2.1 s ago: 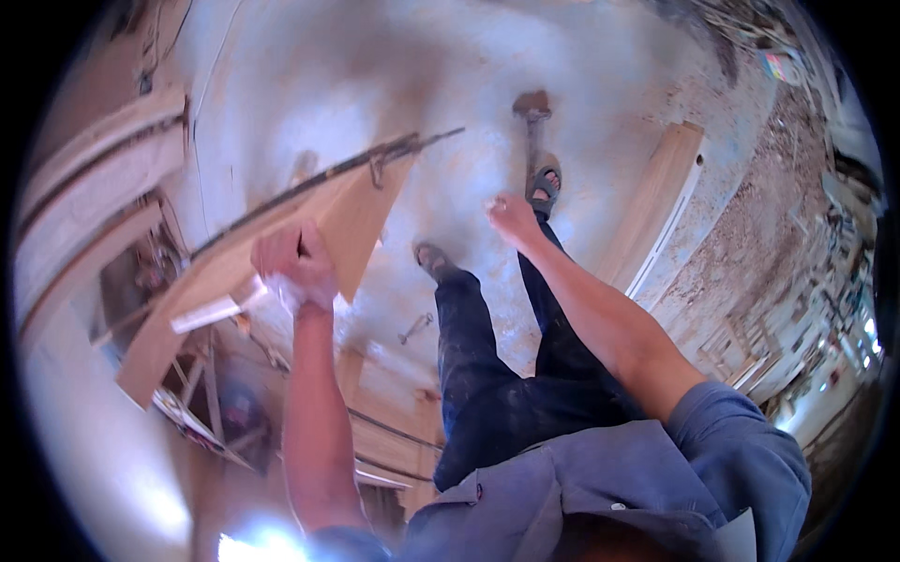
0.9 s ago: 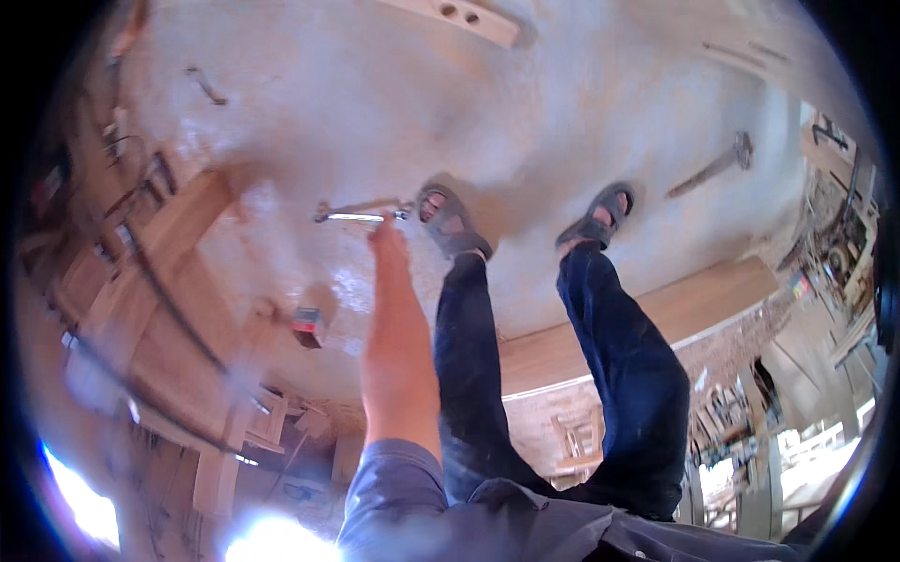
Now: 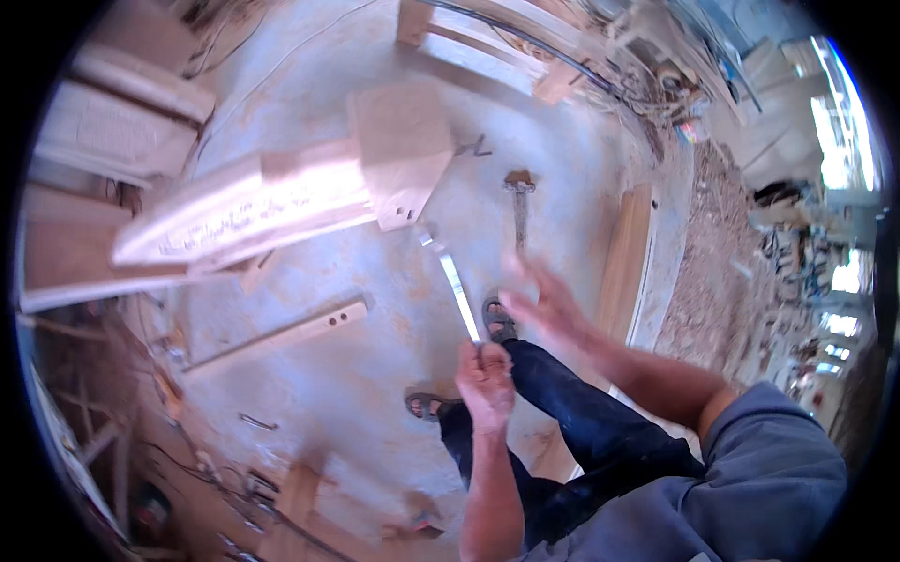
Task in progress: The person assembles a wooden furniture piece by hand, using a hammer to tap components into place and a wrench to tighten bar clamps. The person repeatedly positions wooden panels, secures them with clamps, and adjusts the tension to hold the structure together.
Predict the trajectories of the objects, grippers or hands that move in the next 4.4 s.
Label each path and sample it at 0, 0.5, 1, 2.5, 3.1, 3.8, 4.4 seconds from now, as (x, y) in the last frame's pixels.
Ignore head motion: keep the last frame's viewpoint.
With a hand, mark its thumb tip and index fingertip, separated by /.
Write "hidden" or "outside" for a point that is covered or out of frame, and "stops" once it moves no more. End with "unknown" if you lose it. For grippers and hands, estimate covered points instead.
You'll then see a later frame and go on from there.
carved wooden panel assembly with two posts: (267, 204) (267, 204) (244, 187) (265, 187) (256, 184) (247, 211) (250, 229)
dark metal bar clamp with crank: (471, 148) (471, 148) (347, 142) (317, 202) (303, 229) (303, 241) (303, 238)
long silver ring wrench: (456, 288) (565, 233) (504, 167) (493, 193) (497, 195) (498, 188) (494, 166)
left hand: (488, 348)/(491, 341) (465, 179)/(438, 148) (429, 118)/(405, 103) (393, 131)/(375, 139) (406, 127)/(380, 129) (375, 142)/(330, 162) (378, 160)/(350, 187)
right hand: (503, 292)/(503, 258) (573, 259)/(570, 263) (524, 200)/(524, 192) (508, 213)/(512, 226) (498, 231)/(504, 235) (502, 222)/(517, 222) (503, 198)/(516, 196)

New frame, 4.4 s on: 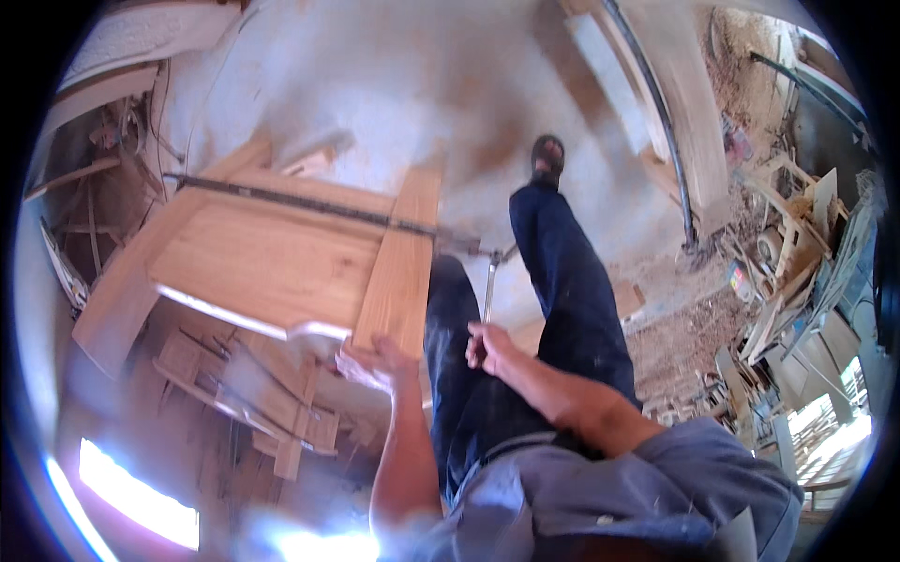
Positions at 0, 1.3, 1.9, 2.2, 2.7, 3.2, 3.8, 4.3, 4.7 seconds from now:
carved wooden panel assembly with two posts: (274, 264) (274, 266) (294, 307) (287, 319) (269, 334) (297, 293) (277, 275) (274, 270) (271, 282)
dark metal bar clamp with crank: (323, 208) (339, 208) (361, 270) (350, 274) (328, 212) (359, 234) (334, 211) stops
long silver ring wrench: (489, 291) (491, 292) (526, 263) (534, 285) (513, 286) (516, 287) (515, 282) (521, 270) (520, 268)
left hand: (375, 328)/(350, 334) (375, 331)/(352, 332) (375, 317)/(346, 316) (380, 319)/(351, 317) (388, 318)/(359, 318) (378, 322)/(354, 312) (383, 334)/(371, 326) stops
right hand: (471, 323)/(475, 336) (476, 317)/(476, 330) (519, 305)/(523, 306) (547, 316)/(550, 314) (527, 307)/(527, 305) (531, 288)/(525, 295) (547, 282)/(537, 288) (558, 259)/(546, 264) (565, 256)/(555, 261)

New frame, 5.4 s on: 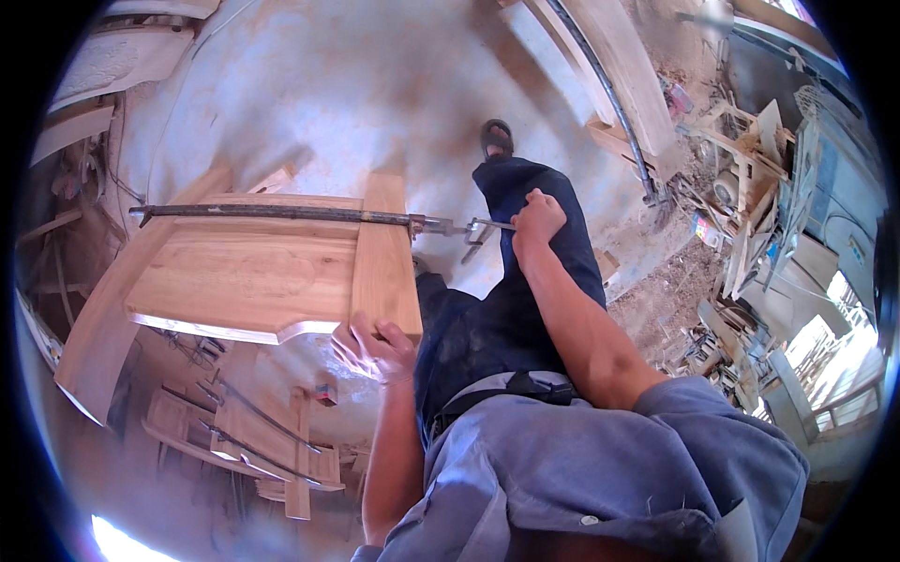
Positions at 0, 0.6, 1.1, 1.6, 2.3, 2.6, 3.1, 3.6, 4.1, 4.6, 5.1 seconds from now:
carved wooden panel assembly with two posts: (250, 274) (249, 282) (246, 279) (245, 272) (245, 272) (244, 278) (238, 279) (227, 285) (221, 300) (219, 332) (255, 289)
dark metal bar clamp with crank: (302, 212) (300, 215) (299, 213) (297, 209) (295, 210) (293, 213) (289, 214) (279, 206) (270, 204) (227, 313) (307, 312)
long silver ring wrench: (495, 225) (499, 227) (501, 221) (513, 212) (491, 210) (490, 205) (488, 205) (491, 200) (499, 209) (426, 191) (292, 248)
left hand: (381, 320)/(365, 314) (374, 320)/(361, 311) (381, 322)/(363, 313) (381, 320)/(362, 313) (380, 321)/(361, 312) (384, 327)/(365, 318) (384, 324)/(366, 317) (388, 319)/(368, 311) (386, 318)/(366, 309) (378, 325)/(354, 323) (437, 402)/(431, 399)
right hand: (538, 191)/(528, 197) (538, 192)/(535, 198) (537, 179)/(532, 185) (545, 169)/(539, 180) (508, 155)/(509, 161) (509, 143)/(508, 149) (510, 140)/(512, 144) (510, 139)/(509, 143) (532, 205)/(538, 199) (462, 248)/(463, 250) (349, 275)/(356, 258)

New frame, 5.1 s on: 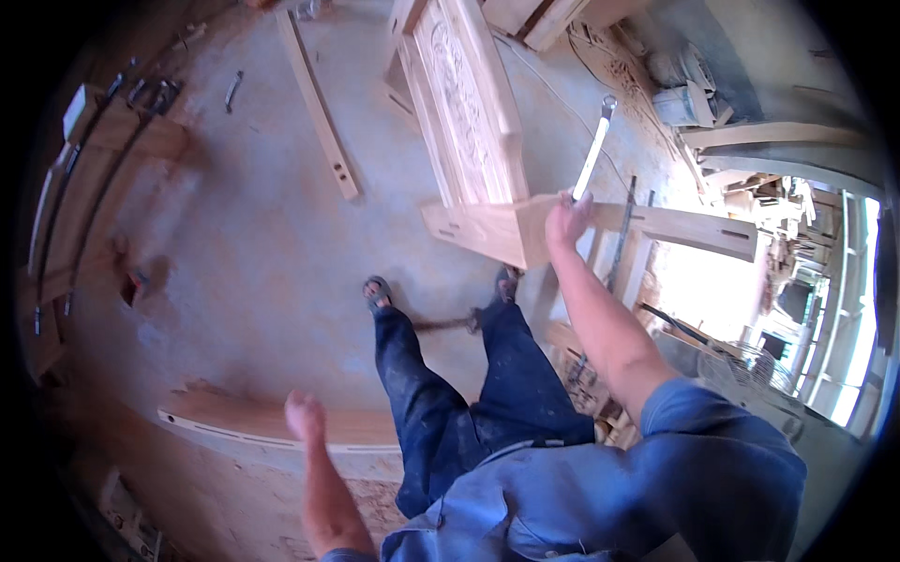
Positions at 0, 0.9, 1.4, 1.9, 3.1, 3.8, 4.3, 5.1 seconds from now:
carved wooden panel assembly with two posts: (464, 112) (458, 119) (464, 105) (501, 87) (413, 109) (376, 124) (380, 111) (426, 66)
dark metal bar clamp with crank: (505, 165) (508, 279) (504, 283) (505, 109) (499, 115) (484, 127) (465, 105) (455, 82)
long silver ring wrench: (593, 150) (573, 148) (560, 148) (569, 157) (534, 203) (468, 173) (458, 188) (500, 201)
left hand: (306, 405)/(294, 398) (368, 373)/(366, 367) (371, 426)/(363, 420) (446, 128)/(411, 119) (443, 84)/(404, 71) (421, 84)/(374, 77) (416, 87)/(376, 74) (453, 94)/(407, 78)
right hand: (558, 189)/(561, 191) (568, 189)/(576, 194) (559, 194)/(565, 197) (558, 204)/(561, 208) (528, 226)/(527, 233) (488, 220)/(499, 222) (482, 229)/(488, 231) (514, 231)/(516, 239)

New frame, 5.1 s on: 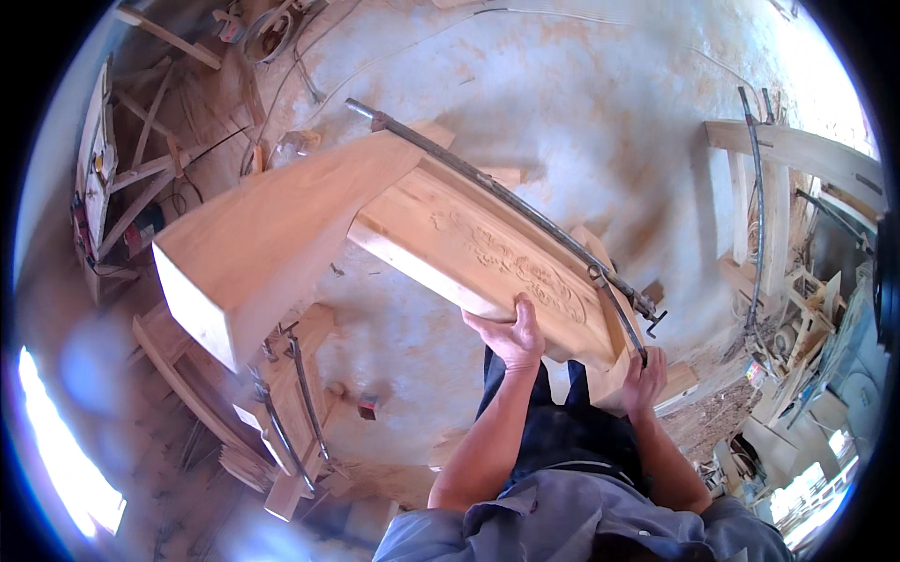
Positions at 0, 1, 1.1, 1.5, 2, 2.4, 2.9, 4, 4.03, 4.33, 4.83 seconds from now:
carved wooden panel assembly with two posts: (471, 253) (507, 212) (504, 213) (507, 211) (620, 289) stops
dark metal bar clamp with crank: (506, 197) (641, 340) (650, 352) (658, 324) (658, 311) (658, 301) (657, 287) stops
long silver ring wrench: (620, 313) (645, 259) (645, 258) (646, 250) (661, 395) (624, 414) (641, 439) (733, 380) (733, 378) (741, 353) (728, 348)
shiny steel bar clamp with crank: (759, 204) (759, 204) (759, 204) (759, 204) (759, 204) (759, 204) (759, 204) (759, 204) (759, 204) (759, 204) (722, 272)
left hand: (521, 299)/(469, 296) (527, 335)/(494, 319) (514, 382)/(491, 371) (537, 481)/(523, 479) (531, 495)/(518, 487) (532, 503)/(527, 498) (490, 497)/(479, 493) (770, 325)/(769, 303) (771, 316)/(770, 294) (776, 268)/(776, 250) (771, 272)/(771, 260)
right hand: (637, 354)/(642, 355) (664, 302)/(667, 301) (665, 299)/(667, 297) (666, 287)/(671, 278) (650, 389)/(651, 399) (613, 412)/(617, 418) (641, 446)/(639, 454) (726, 387)/(727, 390) (726, 385)/(727, 387) (734, 364)/(733, 366) (725, 361)/(722, 358)

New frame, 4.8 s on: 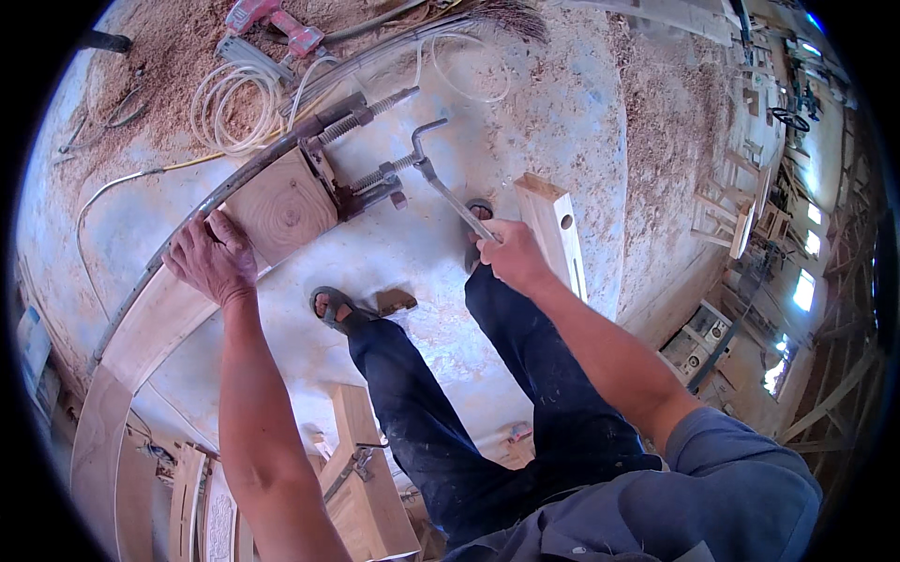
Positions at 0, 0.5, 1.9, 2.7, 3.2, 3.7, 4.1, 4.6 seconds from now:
long silver ring wrench: (458, 208) (439, 186) (485, 144) (493, 210) (385, 294) (511, 234) (596, 296) (592, 363)
shiny steel bar clamp with crank: (302, 250) (307, 270) (297, 260) (268, 270) (268, 271) (342, 314) (331, 366) (353, 503)
left hand: (216, 214)/(201, 214) (212, 212)/(203, 212) (218, 220)/(205, 216) (192, 299)/(197, 278) (203, 292)/(209, 273) (264, 317)/(271, 320) (307, 369)/(317, 379) (401, 549)/(414, 551)
right hand: (483, 242)/(478, 240) (429, 196)/(437, 200) (458, 162)/(453, 176) (490, 176)/(489, 182) (414, 326)/(406, 326) (495, 247)/(500, 260) (583, 330)/(587, 333) (600, 377)/(605, 381)

